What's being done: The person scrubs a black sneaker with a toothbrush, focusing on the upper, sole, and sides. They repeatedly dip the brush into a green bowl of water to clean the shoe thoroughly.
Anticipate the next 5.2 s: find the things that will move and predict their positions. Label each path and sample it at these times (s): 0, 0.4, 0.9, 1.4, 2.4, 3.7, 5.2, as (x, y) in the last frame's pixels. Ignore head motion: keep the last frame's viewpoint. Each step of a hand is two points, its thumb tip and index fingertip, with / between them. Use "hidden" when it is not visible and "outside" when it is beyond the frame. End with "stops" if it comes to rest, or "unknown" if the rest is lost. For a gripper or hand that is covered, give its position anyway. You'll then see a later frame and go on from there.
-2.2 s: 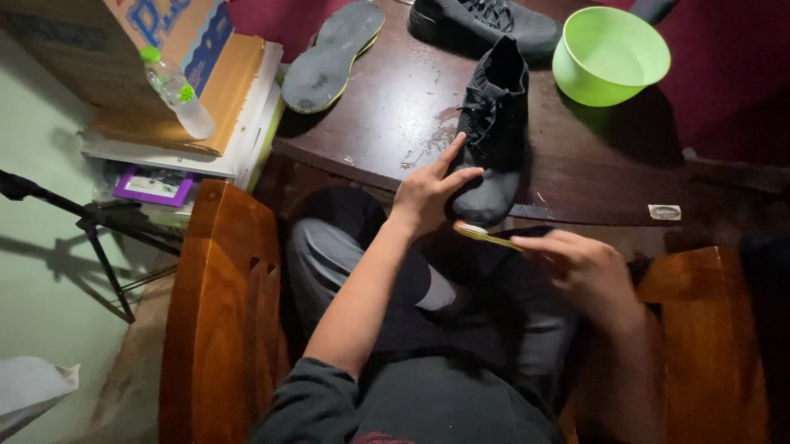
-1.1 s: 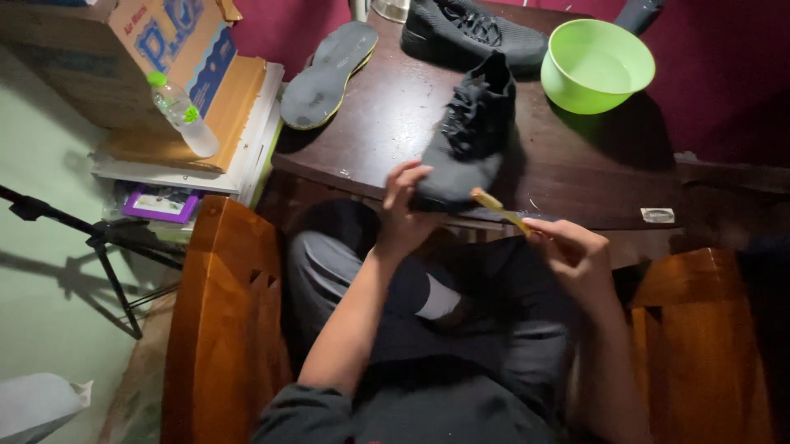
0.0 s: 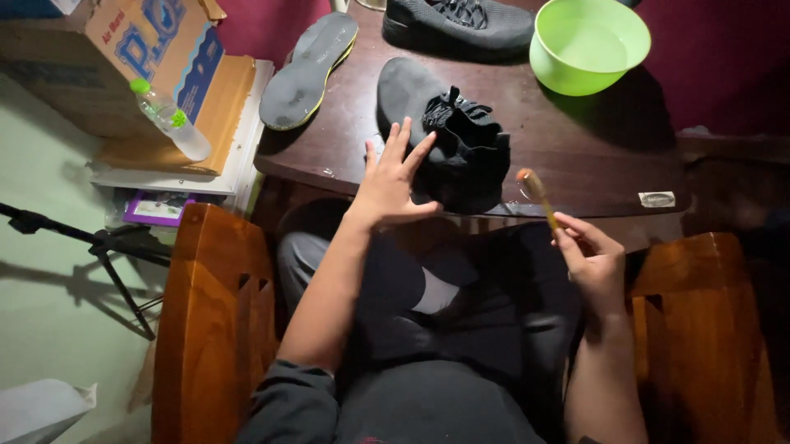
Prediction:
black sneaker: (444, 136) (438, 133) (439, 132) (443, 134) (409, 120) (431, 133) (428, 130)
yellow toothbrush: (541, 202) (539, 218) (493, 223) (514, 217) (538, 180) (482, 158) (643, 46)
left hand: (436, 213)/(436, 135) (390, 161)/(419, 123) (426, 154)/(421, 122) (434, 162)/(423, 125) (431, 175)/(412, 146) (442, 176)/(438, 123) (420, 169)/(431, 140)
right hand: (557, 231)/(558, 214) (581, 251)/(564, 227) (546, 255)/(510, 223) (556, 251)/(535, 221) (553, 213)/(551, 194) (508, 206)/(490, 169) (666, 59)/(657, 59)

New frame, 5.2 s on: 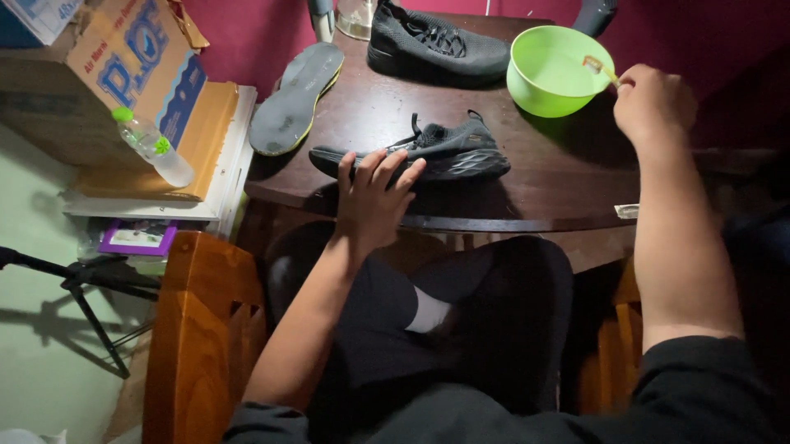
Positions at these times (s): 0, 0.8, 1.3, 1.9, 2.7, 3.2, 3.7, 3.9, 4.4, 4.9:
yellow toothbrush: (607, 74) (549, 128) (531, 164) (521, 159) (514, 172) (518, 164) (517, 165) (441, 185) (515, 162) (521, 173)
left hand: (410, 191)/(420, 164) (410, 187)/(424, 160) (412, 185)/(427, 159) (410, 184)/(425, 157) (413, 183)/(426, 158) (412, 182)/(425, 157) (416, 189)/(422, 153) (415, 188)/(411, 149) (398, 186)/(367, 149) (395, 187)/(355, 155)
right hand: (629, 86)/(621, 86) (569, 172)/(560, 149) (549, 198)/(543, 174) (537, 194)/(528, 175) (527, 209)/(521, 188) (533, 201)/(527, 178) (530, 203)/(524, 182) (469, 226)/(454, 201) (527, 197)/(521, 174) (534, 205)/(528, 186)

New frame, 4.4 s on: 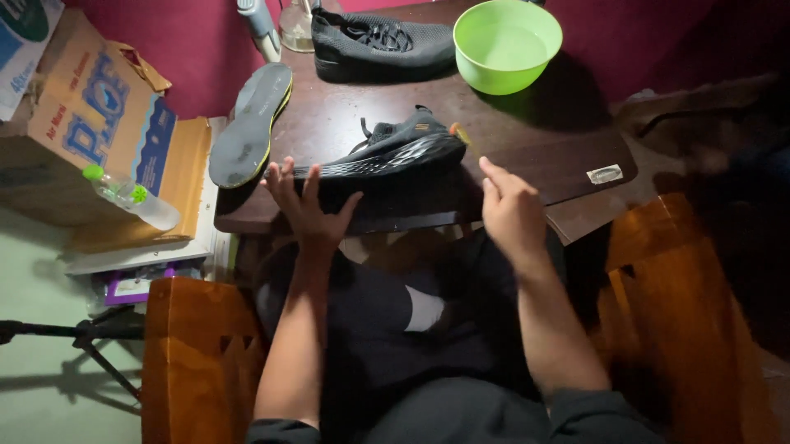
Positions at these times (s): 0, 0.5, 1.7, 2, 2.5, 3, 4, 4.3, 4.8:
black sneaker: (377, 154) (377, 160) (367, 165) (375, 162) (385, 161) (387, 161) (401, 160) stops
yellow toothbrush: (470, 147) (478, 157) (446, 157) (468, 146) (510, 126) (463, 143) (417, 186) (495, 146) (396, 189)
left hand: (361, 192)/(317, 163) (358, 194)/(307, 171) (352, 195)/(283, 166) (351, 192)/(284, 165) (358, 198)/(298, 170) (362, 201)/(303, 174) (365, 204)/(322, 174) stops
right hand: (488, 180)/(479, 157) (497, 186)/(487, 168) (480, 189)/(463, 169) (505, 172)/(485, 151) (529, 166)/(524, 142) (489, 183)/(476, 160) (442, 227)/(426, 202) (516, 183)/(505, 157) (429, 232)/(407, 205)

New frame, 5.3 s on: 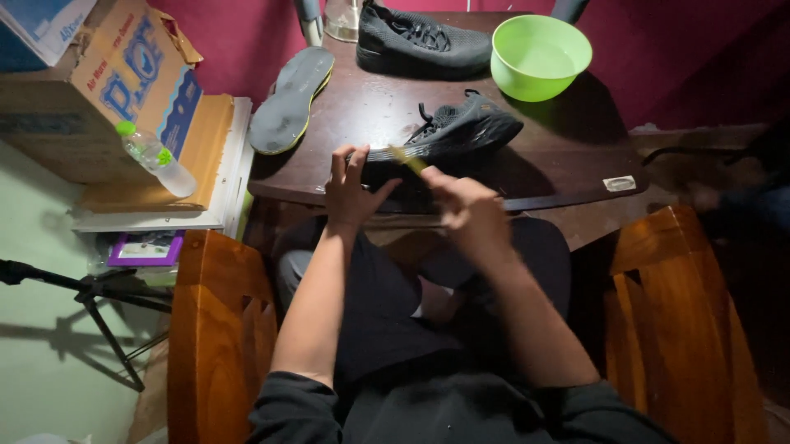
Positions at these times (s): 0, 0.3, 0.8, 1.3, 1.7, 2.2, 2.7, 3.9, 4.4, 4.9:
yellow toothbrush: (413, 163) (471, 161) (490, 151) (429, 140) (406, 157) (454, 148) (477, 148) (462, 131) (417, 182) (450, 147)
right hand: (442, 202)/(424, 179) (502, 203)/(483, 176) (520, 186)/(505, 161) (459, 162)/(437, 140) (444, 174)/(425, 162) (489, 184)/(470, 160) (514, 176)/(497, 158) (485, 162)/(468, 138) (445, 202)/(429, 185) (472, 193)/(460, 166)

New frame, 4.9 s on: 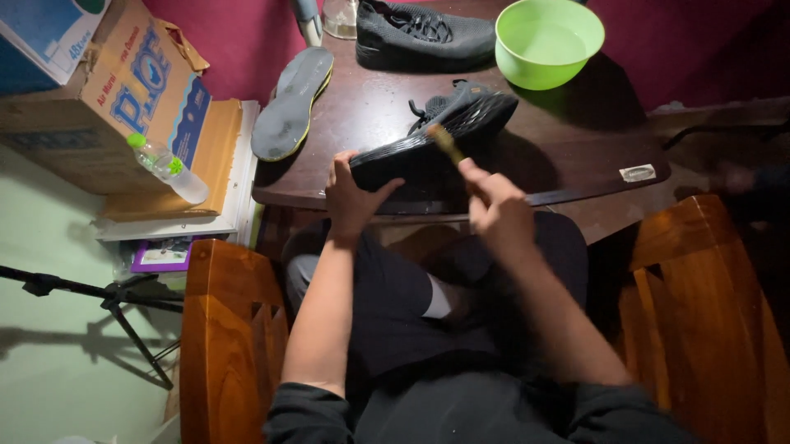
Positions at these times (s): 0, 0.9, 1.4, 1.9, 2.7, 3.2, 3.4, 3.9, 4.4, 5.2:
yellow toothbrush: (451, 148) (498, 113) (481, 134) (469, 137) (419, 156) (403, 165) (441, 145) (469, 144) (458, 150) (427, 159)
right hand: (476, 194)/(461, 166) (515, 146)/(507, 127) (506, 170)/(492, 148) (489, 175)/(477, 156) (451, 192)/(428, 162) (435, 191)/(417, 170) (477, 185)/(454, 160) (494, 185)/(478, 153) (494, 194)/(475, 166) (472, 200)/(444, 171)

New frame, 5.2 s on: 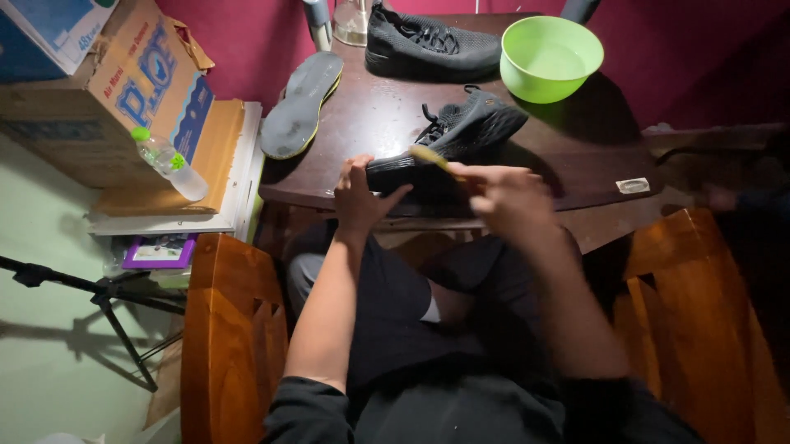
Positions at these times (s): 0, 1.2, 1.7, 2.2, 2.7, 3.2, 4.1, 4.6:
black sneaker: (448, 139) (445, 140) (446, 140) (446, 143) (445, 148) (446, 143) (431, 147) (429, 146)
yellow toothbrush: (439, 162) (413, 167) (451, 151) (470, 154) (505, 132) (476, 153) (479, 173) (502, 168)
left hand: (408, 189)/(370, 159) (407, 187)/(368, 157) (407, 188)/(370, 158) (410, 186)/(370, 157) (411, 184)/(369, 156) (411, 188)/(370, 159) (446, 217)/(419, 207) (463, 217)/(473, 208)
right hand: (482, 203)/(456, 174) (443, 190)/(426, 180) (479, 193)/(462, 164) (495, 199)/(482, 171) (522, 161)/(517, 142) (494, 185)/(486, 165) (469, 206)/(485, 178) (482, 200)/(498, 182)

